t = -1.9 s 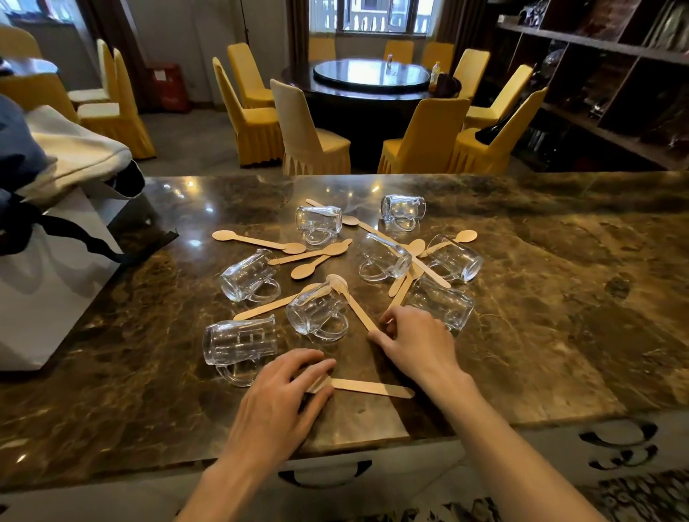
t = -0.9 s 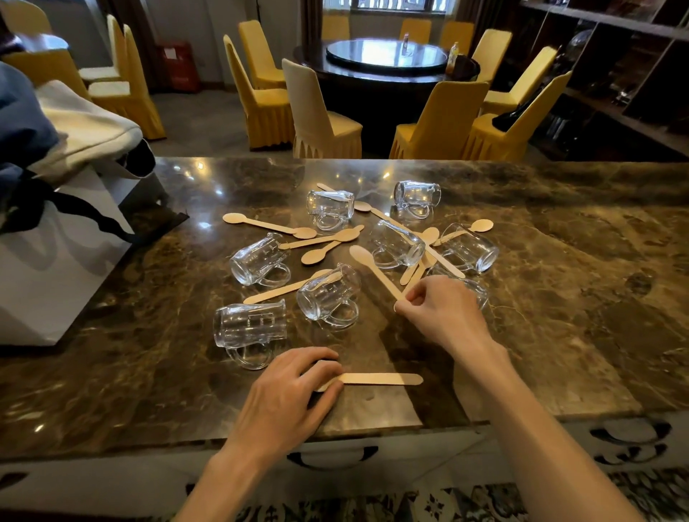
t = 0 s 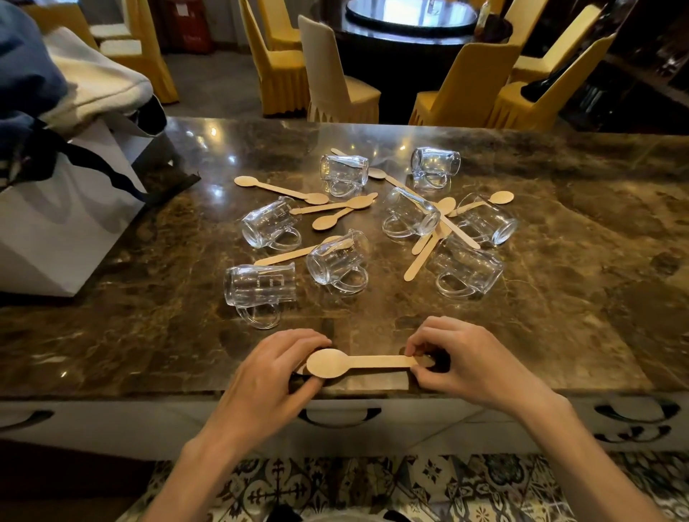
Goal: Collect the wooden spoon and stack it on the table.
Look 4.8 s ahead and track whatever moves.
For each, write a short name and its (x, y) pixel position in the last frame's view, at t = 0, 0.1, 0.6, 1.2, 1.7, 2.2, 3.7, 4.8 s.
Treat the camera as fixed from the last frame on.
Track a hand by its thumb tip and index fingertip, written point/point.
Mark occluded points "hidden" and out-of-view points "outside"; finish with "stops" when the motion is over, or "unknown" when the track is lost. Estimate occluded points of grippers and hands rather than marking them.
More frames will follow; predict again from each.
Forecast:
wooden spoon: (304, 252) (304, 252) (304, 252) (304, 252) (304, 252) (308, 248) (346, 259) (364, 339)
wooden spoon: (333, 206) (333, 206) (333, 206) (333, 206) (333, 206) (328, 205) (359, 218) (379, 330)
left hand: (323, 379)/(330, 342) (326, 377)/(331, 341) (335, 380)/(336, 344) (316, 250)/(317, 238) (319, 249)/(321, 236) (316, 244)/(314, 241) (346, 266)/(349, 256) (368, 344)/(366, 344)
right hand: (411, 369)/(404, 358) (409, 369)/(402, 357) (405, 367)/(397, 356) (387, 237)/(383, 234) (347, 204)/(344, 195) (347, 202)/(335, 202) (381, 229)/(373, 221) (387, 316)/(371, 318)

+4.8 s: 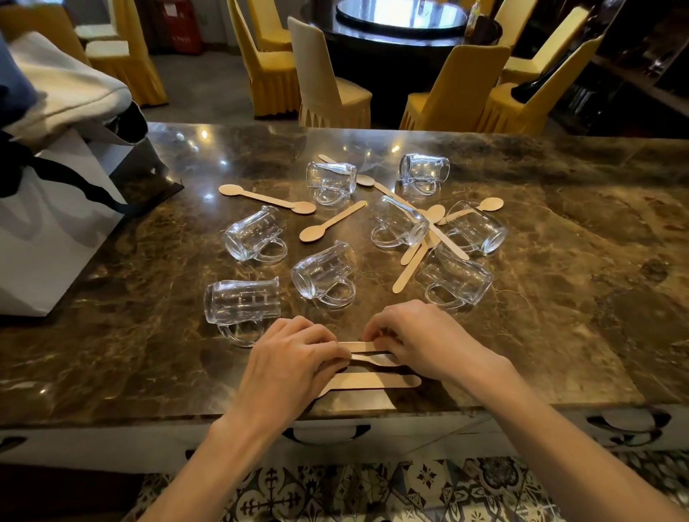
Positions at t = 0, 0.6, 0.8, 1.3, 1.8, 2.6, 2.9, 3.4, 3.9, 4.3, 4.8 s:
wooden spoon: (333, 221) (333, 221) (333, 221) (333, 221) (333, 221) (330, 226) (330, 225) (322, 211) (330, 252) (340, 310) (359, 355)
wooden spoon: (256, 196) (256, 196) (256, 196) (256, 196) (256, 196) (265, 197) (262, 198) (260, 167) (316, 187) (349, 271) (370, 326)
left hand: (353, 364)/(352, 363) (357, 354)/(356, 346) (361, 346)/(360, 336) (301, 208)/(304, 201) (269, 180)/(277, 177) (262, 194)/(268, 189) (256, 198)/(261, 190) (253, 170)/(259, 158) (310, 193)/(320, 183) (344, 278)/(350, 269) (368, 331)/(375, 327)
right hand: (374, 333)/(358, 334) (369, 338)/(357, 339) (370, 320)/(361, 316) (352, 227)/(346, 224) (336, 218)/(326, 205) (339, 228)/(321, 216) (336, 223)/(322, 212) (327, 212)/(321, 203) (348, 258)/(337, 243) (360, 325)/(342, 303) (373, 371)/(364, 359)

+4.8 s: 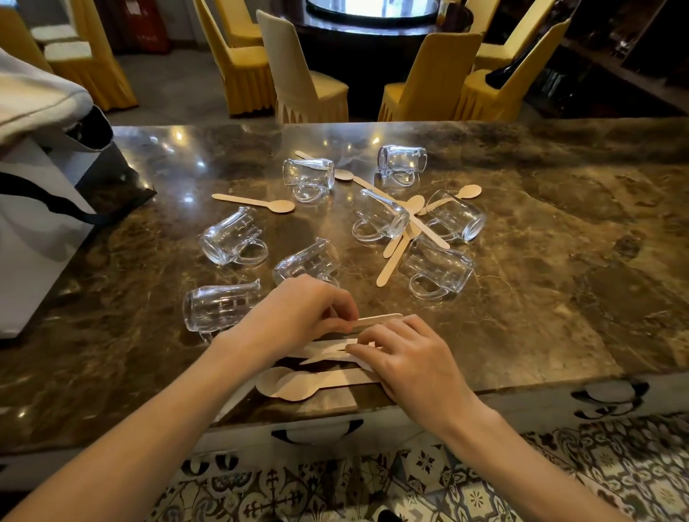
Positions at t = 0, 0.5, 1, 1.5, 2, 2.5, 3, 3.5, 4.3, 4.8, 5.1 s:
wooden spoon: (347, 351) (343, 360) (348, 358) (361, 357) stops
wooden spoon: (355, 322) (351, 328) (347, 333) (342, 339) stops
wooden spoon: (253, 201) (253, 201) (253, 201) (253, 201) (253, 201) (265, 188) (263, 186) (281, 163) (347, 271) (361, 324) (359, 328)
wooden spoon: (420, 225) (420, 225) (420, 225) (420, 225) (420, 225) (417, 218) (427, 213) (386, 223) (330, 329) (339, 359) (339, 358)
left hand: (354, 326)/(360, 322) (364, 344)/(367, 336) (360, 334)/(369, 324) (306, 206)/(312, 192) (270, 188)/(273, 184) (250, 193)/(261, 193) (254, 191)/(256, 187) (271, 179)/(275, 170) (334, 278)/(344, 271) (355, 323)/(363, 320) (354, 325)/(362, 323)
right hand: (361, 366)/(350, 355) (355, 373)/(348, 366) (355, 350)/(351, 341) (393, 224)/(396, 223) (409, 213)/(418, 212) (420, 221)/(426, 219) (430, 215)/(432, 214) (409, 230)/(405, 220) (355, 335)/(351, 324) (356, 366)/(354, 360) (360, 372)/(353, 362)

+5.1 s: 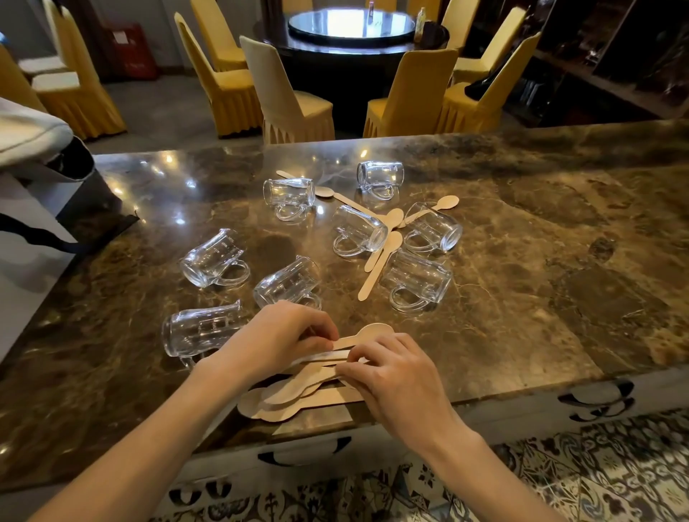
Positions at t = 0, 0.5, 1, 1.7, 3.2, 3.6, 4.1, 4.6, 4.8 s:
wooden spoon: (379, 266) (379, 266) (379, 266) (380, 267) (367, 252) (331, 291) (320, 329) (321, 344) (320, 344)
wooden spoon: (383, 240) (383, 240) (383, 240) (382, 241) (378, 222) (349, 280) (329, 368) (326, 374) (325, 375)
left hand: (335, 341)/(342, 338) (337, 345)/(343, 339) (375, 286)/(375, 278) (380, 275)/(370, 266) (342, 259)/(344, 254) (300, 297)/(307, 289) (287, 333)/(294, 327) (296, 356)/(304, 340) (294, 353)/(304, 338)
right hand: (342, 388)/(334, 378) (344, 377)/(338, 370) (403, 234)/(397, 226) (393, 226)/(376, 219) (395, 205)/(383, 204) (376, 270)/(361, 263) (353, 368)/(341, 360) (350, 372)/(338, 363) (347, 371)/(337, 364)

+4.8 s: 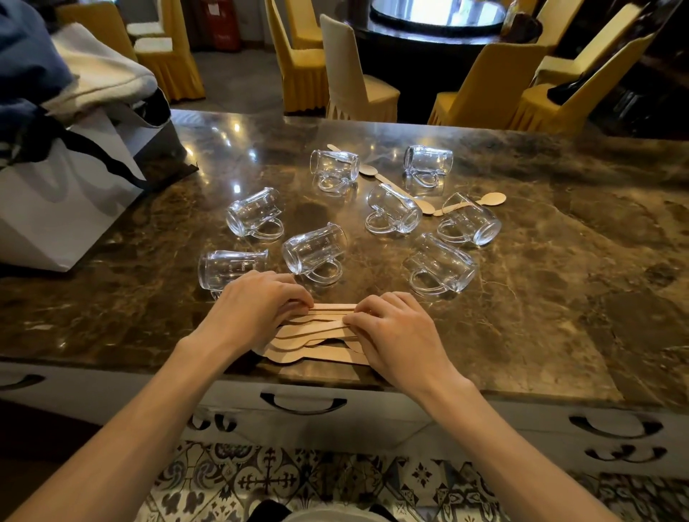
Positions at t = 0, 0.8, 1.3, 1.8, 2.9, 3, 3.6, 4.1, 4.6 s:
wooden spoon: (352, 160) (352, 160) (352, 160) (353, 157) (356, 138) (360, 133) (364, 150) (358, 209) (346, 273)
wooden spoon: (405, 194) (405, 194) (405, 194) (404, 190) (397, 175) (394, 172) (369, 191) (340, 248) (329, 298)
left hand: (307, 307)/(319, 296) (360, 239)/(362, 232) (356, 137)/(360, 132) (344, 141)/(353, 139) (337, 136)/(342, 132) (340, 133)/(344, 128) (339, 147)/(348, 146) (330, 213)/(337, 209) (322, 275)/(327, 274)
right hand: (353, 334)/(344, 325) (404, 237)/(397, 230) (427, 187)/(425, 183) (421, 194)/(426, 196) (423, 180)/(423, 181) (421, 179)/(424, 177) (411, 201)/(410, 193) (384, 257)/(382, 247) (370, 307)/(369, 294)

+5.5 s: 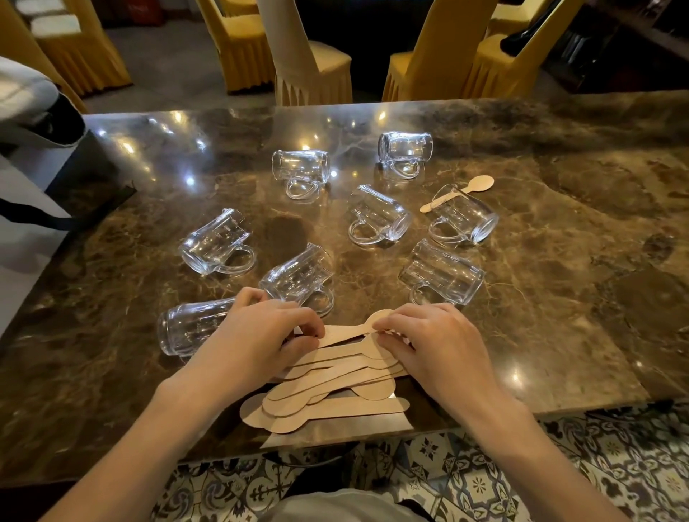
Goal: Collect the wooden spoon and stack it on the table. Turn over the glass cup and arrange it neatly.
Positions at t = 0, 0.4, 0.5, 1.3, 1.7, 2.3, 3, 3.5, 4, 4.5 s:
wooden spoon: (458, 193) (458, 193) (458, 192) (464, 189) (463, 188) (419, 238) (341, 328) (336, 351) stops
left hand: (324, 332)/(330, 327) (216, 315)/(211, 292) (226, 336)/(219, 313) (259, 354)/(260, 337) (261, 352)/(262, 339) (260, 355)/(262, 338) (258, 356)/(262, 340) (258, 358)/(264, 341) (256, 359)/(261, 342) (193, 339)/(180, 300)
right hand: (376, 343)/(373, 332) (416, 238)/(415, 229) (426, 208)/(425, 202) (427, 198)/(424, 201) (415, 200)/(411, 198) (403, 157)/(392, 143) (402, 329)/(400, 308) (391, 351)/(388, 339) (368, 333)/(363, 319) (297, 297)/(276, 263)

